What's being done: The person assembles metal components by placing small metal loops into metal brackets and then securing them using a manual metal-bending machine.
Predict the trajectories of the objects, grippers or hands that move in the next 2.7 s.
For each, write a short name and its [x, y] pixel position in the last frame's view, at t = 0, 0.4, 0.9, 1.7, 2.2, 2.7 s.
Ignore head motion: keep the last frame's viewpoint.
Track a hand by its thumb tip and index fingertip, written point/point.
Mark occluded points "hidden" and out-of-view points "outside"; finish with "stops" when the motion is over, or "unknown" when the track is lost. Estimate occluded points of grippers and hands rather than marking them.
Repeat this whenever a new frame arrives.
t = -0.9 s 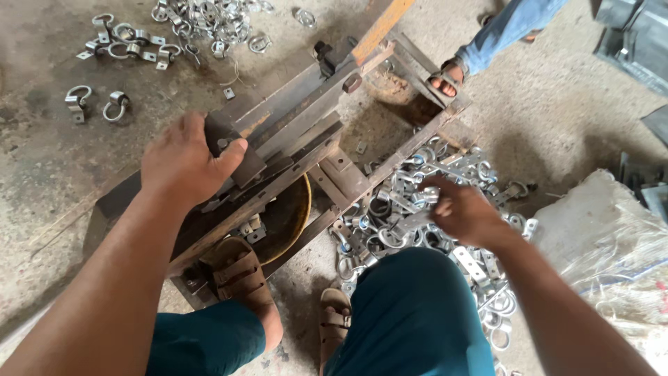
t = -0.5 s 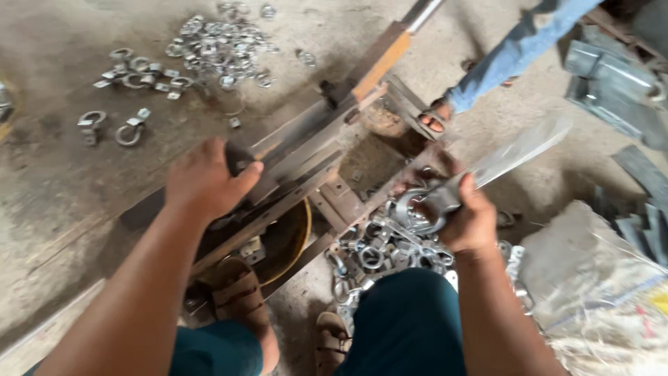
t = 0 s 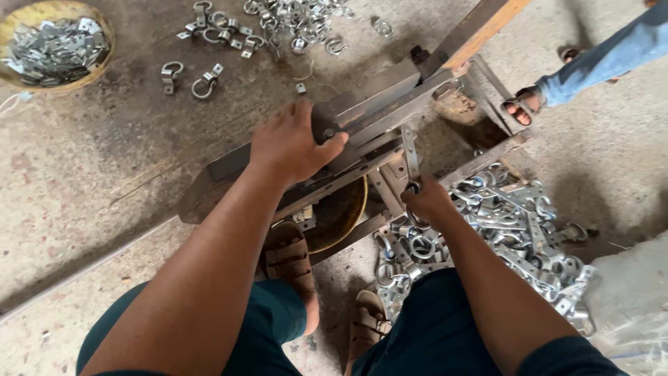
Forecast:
metal strap bracket with ring: [412, 172] [372, 174] [363, 182] [373, 182] stops
right hand: [402, 197]/[411, 184] [367, 203]/[383, 177] [358, 201]/[365, 182] [364, 201]/[377, 175] stops

